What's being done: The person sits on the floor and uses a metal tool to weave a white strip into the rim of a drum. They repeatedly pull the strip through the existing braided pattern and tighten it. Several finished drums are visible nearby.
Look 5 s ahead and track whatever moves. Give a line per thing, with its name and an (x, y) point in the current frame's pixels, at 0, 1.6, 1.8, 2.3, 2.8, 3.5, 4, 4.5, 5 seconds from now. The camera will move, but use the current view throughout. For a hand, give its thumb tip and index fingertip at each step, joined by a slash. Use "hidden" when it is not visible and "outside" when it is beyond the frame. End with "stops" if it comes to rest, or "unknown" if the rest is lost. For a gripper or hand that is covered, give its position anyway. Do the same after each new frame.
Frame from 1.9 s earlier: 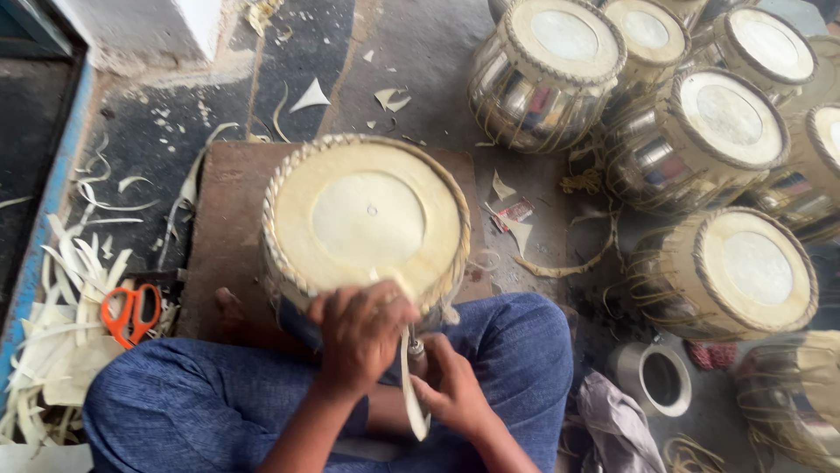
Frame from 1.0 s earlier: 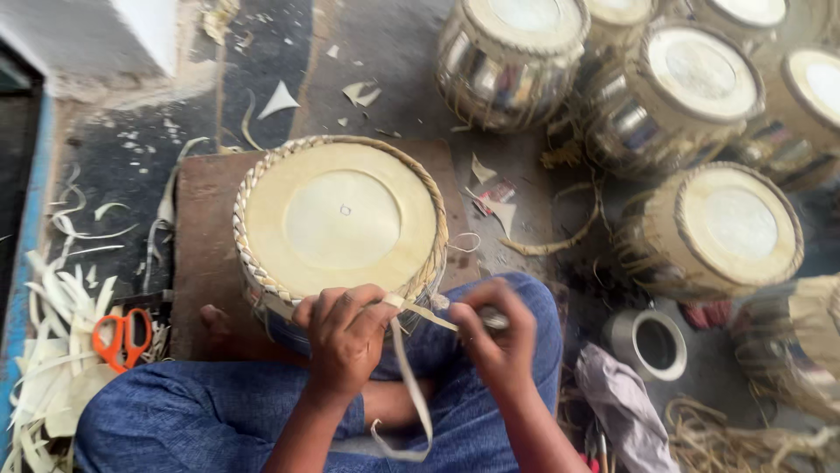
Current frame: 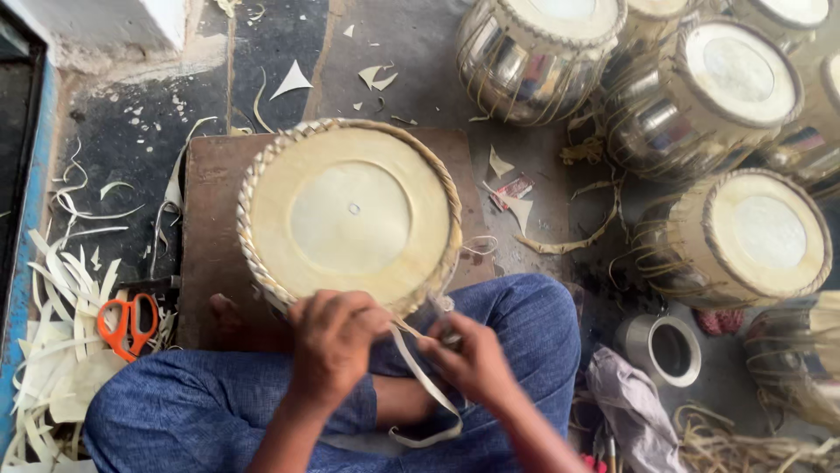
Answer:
tabla drum with white braided rim: (350, 223) hidden (357, 242) (379, 255) (374, 261) (373, 228) stops
wooden-handled metal awl: (449, 334) (592, 200) (497, 203) (478, 252) (405, 268) (387, 246) stops
white rawhide strip: (430, 388) hidden hidden (396, 402) (392, 421) (387, 396) (377, 408) (326, 438) (371, 420)
white rawhide strip: (413, 332) hidden hidden (445, 374) stops
left hand: (382, 320)/(390, 315) (544, 312)/(544, 296) (484, 326)/(484, 307) (395, 348)/(393, 324) (387, 348)/(385, 326) (379, 365)/(374, 357) (356, 365)/(357, 379) (420, 394)/(430, 373) (397, 358)/(401, 351)
right hand: (423, 340)/(437, 333) (586, 252)/(601, 203) (512, 222)/(504, 187) (535, 200)/(504, 191) (406, 207)/(386, 228) (479, 272)/(470, 280) (437, 399)/(432, 406) (439, 394)/(433, 382) (444, 335)/(458, 314)

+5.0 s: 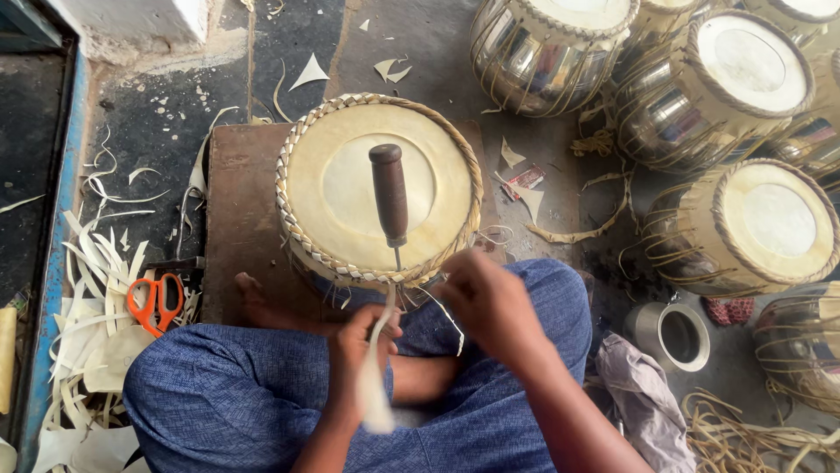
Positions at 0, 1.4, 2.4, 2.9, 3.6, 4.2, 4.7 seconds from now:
tabla drum with white braided rim: (378, 197) (378, 197) (382, 219) (383, 218) (389, 220) stops
wooden-handled metal awl: (390, 201) (383, 206) (502, 166) (436, 376) (455, 370) stops
white rawhide strip: (371, 374) (397, 368) (447, 283) (411, 249) (421, 319) (408, 286) (463, 233)
left hand: (396, 320)/(400, 315) (395, 307)/(400, 300) (396, 314)/(416, 293) (397, 310)/(383, 279) (404, 313)/(393, 290) stops
right hand: (438, 293)/(451, 275) (377, 190)/(388, 148) (482, 164)/(496, 113) (451, 355)/(449, 348) (421, 301)/(417, 245) (477, 243)/(461, 239) (408, 304)/(414, 285)

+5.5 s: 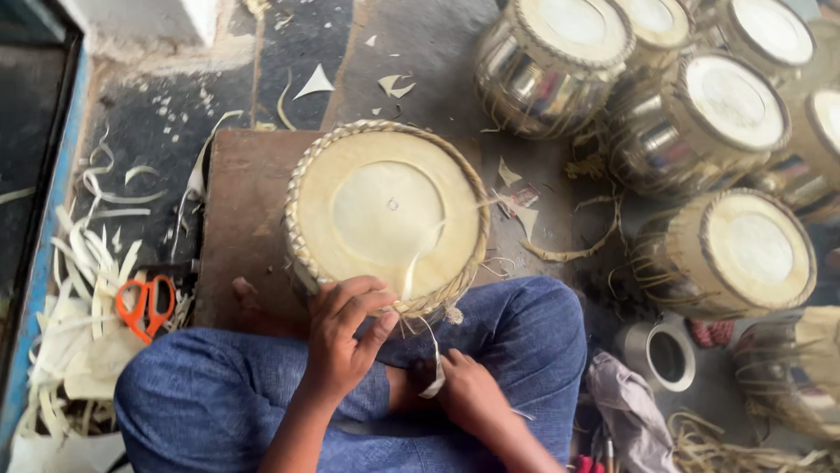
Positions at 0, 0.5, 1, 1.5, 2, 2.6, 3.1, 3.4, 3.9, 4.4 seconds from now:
tabla drum with white braided rim: (387, 223) (332, 220) (353, 224) (373, 237) (379, 239) (380, 240) (382, 221) stops
wooden-handled metal awl: (466, 392) (757, 330) (723, 317) (561, 223) (429, 220) (380, 252) (382, 229) stops
white rawhide strip: (436, 357) (436, 357) (436, 357) (436, 357) (436, 357) (436, 357) (400, 392) (400, 376) (386, 352) (386, 341)
left hand: (396, 315)/(392, 299) (362, 326)/(355, 306) (372, 326)/(364, 304) (371, 302)/(358, 292) (385, 294)/(375, 281) (364, 291)/(362, 275) (406, 342)/(397, 346) (393, 335)/(386, 353) (405, 353)/(409, 335) (387, 330)/(391, 329)
right hand: (437, 382)/(431, 366) (719, 328)/(755, 318) (708, 307)/(733, 302) (626, 176)/(605, 167) (481, 145)/(450, 165) (365, 197)/(337, 181) (394, 391)/(391, 396) (422, 390)/(421, 393) (411, 361)/(409, 347) (446, 316)/(456, 313)

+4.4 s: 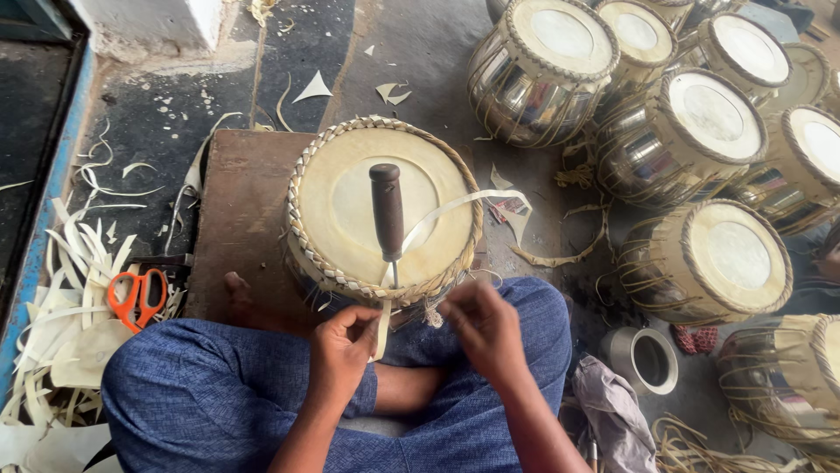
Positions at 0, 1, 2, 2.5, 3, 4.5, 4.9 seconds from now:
wooden-handled metal awl: (388, 218) (388, 218) (388, 218) (388, 218) (374, 203) (417, 362) (417, 362)
white rawhide strip: (382, 331) (380, 328) (379, 327) (376, 327) (378, 331) (390, 287) (411, 270)
left hand: (384, 319)/(387, 319) (381, 316)/(385, 312) (392, 312)/(390, 312) (392, 313)/(391, 311) (382, 302)/(397, 287) (390, 314)/(371, 284) (393, 315)/(374, 300)
right hand: (442, 305)/(451, 302) (417, 325)/(423, 319) (405, 317)/(406, 299) (416, 310)/(422, 305) (350, 206)/(383, 153) (398, 309)/(399, 275) (449, 248)/(443, 251)

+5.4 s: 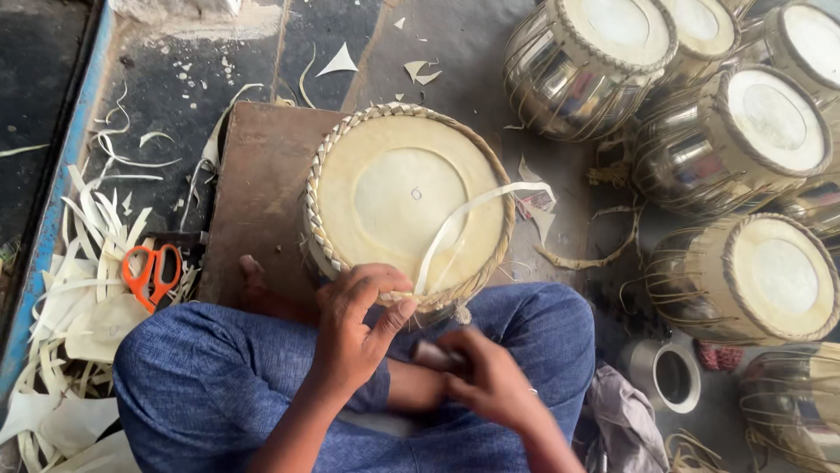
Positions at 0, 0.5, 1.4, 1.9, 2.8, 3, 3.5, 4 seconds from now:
tabla drum with white braided rim: (408, 213) (414, 219) (403, 206) (400, 203) (419, 202) (439, 222) (441, 226) (440, 229)
wooden-handled metal awl: (449, 361) (561, 249) (463, 192) (532, 325) (481, 369) (465, 369) (448, 379) (407, 356)
white rawhide strip: (466, 208) (466, 208) (466, 208) (466, 208) (466, 208) (466, 208) (466, 208) (438, 261)
left hand: (413, 304)/(404, 289) (437, 328)/(417, 307) (440, 328)/(426, 317) (440, 331)/(430, 318) (448, 329)/(438, 317) (447, 334)/(438, 316) (435, 321)/(428, 305) (439, 192)/(427, 189)
right hand: (454, 384)/(447, 346) (642, 266)/(627, 234) (486, 193)/(512, 163) (571, 364)/(534, 339) (476, 408)/(489, 355) (473, 392)/(462, 348) (452, 401)/(443, 357) (421, 375)/(414, 339)

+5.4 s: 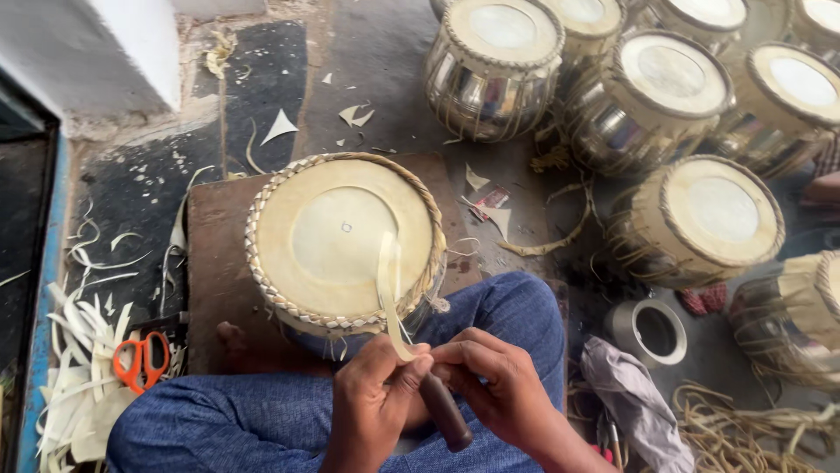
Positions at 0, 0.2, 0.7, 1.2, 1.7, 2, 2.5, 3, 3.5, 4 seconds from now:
wooden-handled metal awl: (436, 394) (436, 394) (436, 394) (422, 380) stops
white rawhide strip: (388, 289) (382, 287) (346, 233) (341, 228) stops
left hand: (428, 358)/(422, 350) (428, 361)/(420, 351) (364, 308)/(355, 318) (361, 306)/(346, 321) (367, 305)/(353, 318) (365, 302)/(354, 317) (362, 305)/(350, 318) (362, 306)/(351, 320) (372, 306)/(359, 319) (371, 305)/(358, 314)
right hand: (438, 371)/(436, 358) (438, 367)/(436, 361) (445, 377)/(445, 349) (422, 401)/(409, 358) (420, 402)/(407, 359) (421, 400)/(407, 359) stops

